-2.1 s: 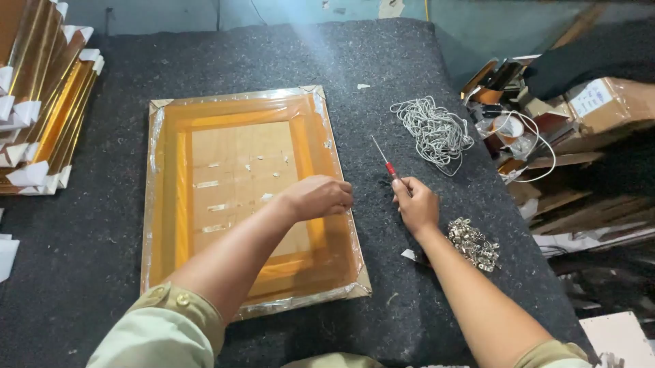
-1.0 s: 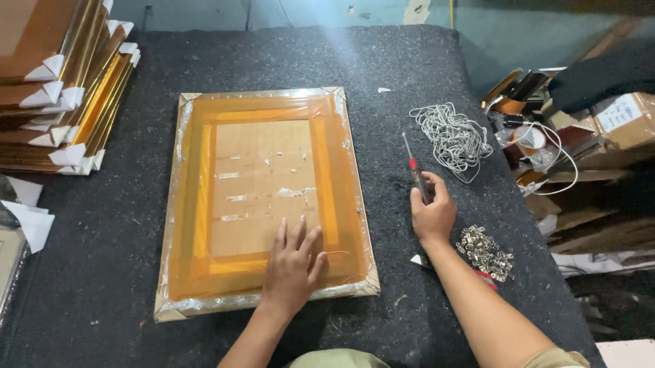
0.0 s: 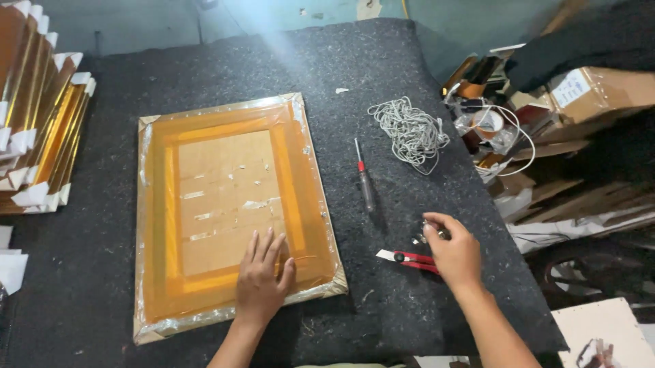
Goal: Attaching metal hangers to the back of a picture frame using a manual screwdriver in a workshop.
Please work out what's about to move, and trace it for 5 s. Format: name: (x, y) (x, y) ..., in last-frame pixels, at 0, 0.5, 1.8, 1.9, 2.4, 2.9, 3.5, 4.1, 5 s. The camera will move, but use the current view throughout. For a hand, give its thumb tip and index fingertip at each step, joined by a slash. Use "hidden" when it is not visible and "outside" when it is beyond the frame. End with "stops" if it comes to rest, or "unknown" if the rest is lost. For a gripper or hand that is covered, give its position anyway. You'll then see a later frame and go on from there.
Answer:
left hand: (291, 261)/(283, 236) (293, 261)/(287, 235) (447, 273)/(447, 276) (441, 266)/(438, 269) (436, 254)/(438, 249) (436, 253)/(439, 252) (445, 265)/(436, 251) (445, 267)/(447, 265) (450, 266)/(447, 267)
right hand: (429, 229)/(424, 219) (493, 257)/(487, 246) (454, 278)/(448, 281) (467, 269)/(462, 269) (481, 263)/(480, 262) (470, 259)/(471, 260) (458, 270)/(453, 253) (465, 276)/(459, 254) (468, 273)/(469, 262)

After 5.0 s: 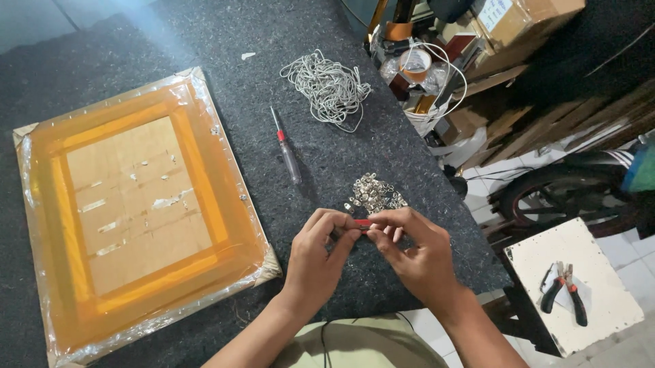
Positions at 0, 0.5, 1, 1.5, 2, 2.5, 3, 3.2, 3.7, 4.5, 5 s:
small silver metal hanger: hidden hidden hidden hidden hidden hidden (368, 203) (362, 207) (356, 212) (358, 215) (360, 219)
left hand: (356, 230)/(354, 231) (359, 231)/(355, 236) (353, 232)/(350, 239) (338, 229)/(338, 233) (338, 224)/(339, 230) (338, 212)/(342, 220) (340, 206)/(341, 207) (343, 207)/(344, 208) (347, 210)/(347, 219) (349, 212)/(350, 220) (353, 215)/(352, 228)
right hand: (371, 235)/(370, 222) (371, 230)/(372, 232) (364, 234)/(364, 242) (397, 189)/(393, 187) (392, 190)/(390, 184) (395, 186)/(396, 191) (365, 203)/(376, 189) (366, 207)/(368, 199) (364, 215)/(362, 206) stops

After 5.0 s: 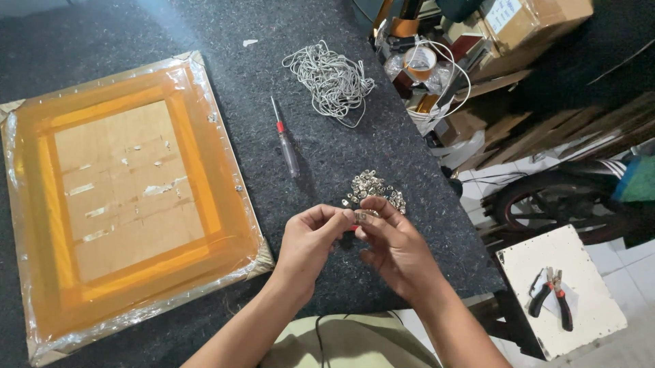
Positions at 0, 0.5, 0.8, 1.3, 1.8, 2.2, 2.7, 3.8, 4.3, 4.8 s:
left hand: (352, 213)/(350, 226) (341, 215)/(339, 230) (345, 213)/(343, 230) (343, 213)/(342, 227) (344, 211)/(344, 222) (346, 214)/(347, 225) (348, 216)/(344, 229) (348, 214)/(344, 230) (350, 217)/(348, 232) (351, 223)/(347, 240)
right hand: (363, 216)/(365, 203) (417, 190)/(412, 187) (390, 189)/(391, 188) (400, 182)/(399, 185) (382, 210)/(387, 203) (360, 225)/(361, 221) (363, 226)/(363, 220) (365, 222)/(361, 223) (362, 230)/(358, 223) (362, 233)/(360, 225)

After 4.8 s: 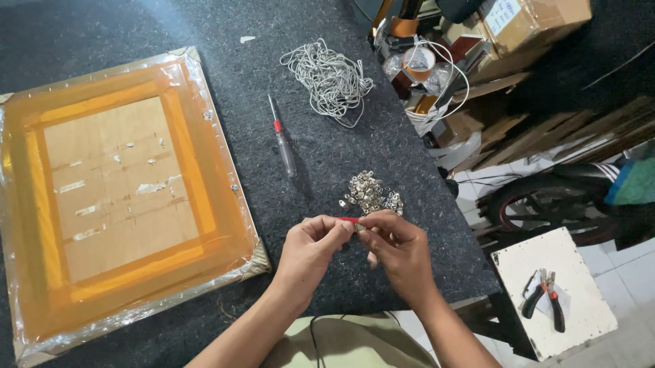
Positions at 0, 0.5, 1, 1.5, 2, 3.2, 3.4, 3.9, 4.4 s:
left hand: (350, 224)/(345, 241) (351, 224)/(347, 240) (354, 227)/(354, 235) (352, 232)/(351, 238) (350, 225)/(351, 231) (360, 232)/(358, 236) (357, 227)/(356, 233) (356, 229)/(354, 232) (356, 221)/(358, 226)
right hand: (361, 235)/(358, 227) (362, 236)/(364, 227) (365, 236)/(370, 223) (362, 236)/(365, 229) (362, 235)/(364, 227) (362, 233)/(369, 225) (367, 235)/(373, 224) (368, 232)/(374, 227) (364, 232)/(366, 236)

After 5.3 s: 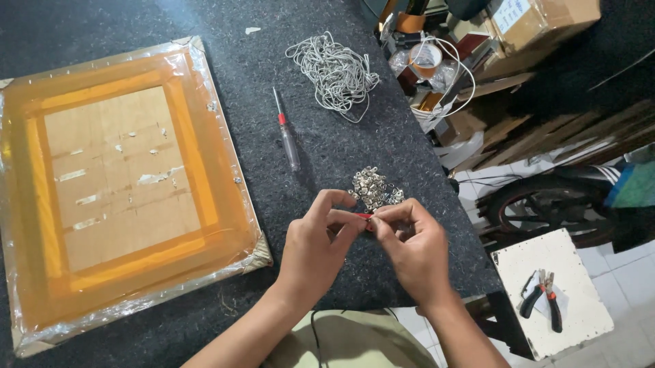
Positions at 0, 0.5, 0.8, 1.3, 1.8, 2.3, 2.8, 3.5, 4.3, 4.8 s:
left hand: (360, 223)/(351, 209) (357, 221)/(358, 225) (352, 220)/(355, 226) (353, 217)/(356, 222) (357, 221)/(361, 224) (365, 222)/(367, 233) (358, 216)/(362, 226) (361, 216)/(364, 228) stops
right hand: (376, 220)/(378, 223) (377, 222)/(379, 223) (375, 222)/(377, 218) (379, 222)/(376, 212) (371, 225)/(363, 223) (379, 225)/(373, 230) (377, 225)/(375, 220) (380, 221)/(386, 215) (382, 223)/(377, 215) (374, 234)/(377, 220)

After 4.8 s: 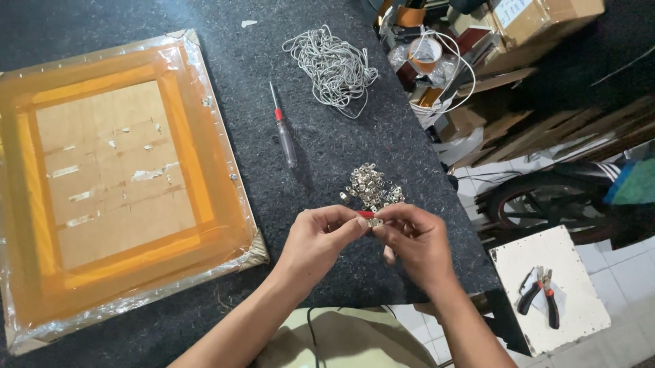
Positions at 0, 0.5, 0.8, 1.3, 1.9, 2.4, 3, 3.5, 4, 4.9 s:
small silver metal hanger: (374, 222) (375, 222) (375, 226) (377, 227) (377, 227) (382, 228) (382, 231) (376, 241) (382, 242) (383, 236)
left hand: (361, 226)/(366, 228) (362, 227)/(368, 232) (363, 229)/(367, 233) (363, 231)/(368, 233) (364, 227)/(367, 232) (369, 228)/(368, 234) (369, 230)/(369, 234) (370, 238)/(365, 243) (375, 239)/(368, 241) (371, 226)/(367, 237)
right hand: (371, 232)/(375, 218) (377, 234)/(378, 214) (376, 237)/(378, 221) (371, 240)/(372, 226) (372, 233)/(380, 223) (368, 236)/(374, 218) (388, 224)/(373, 223) (374, 240)/(376, 225) (378, 238)/(382, 225) (374, 232)/(393, 228)

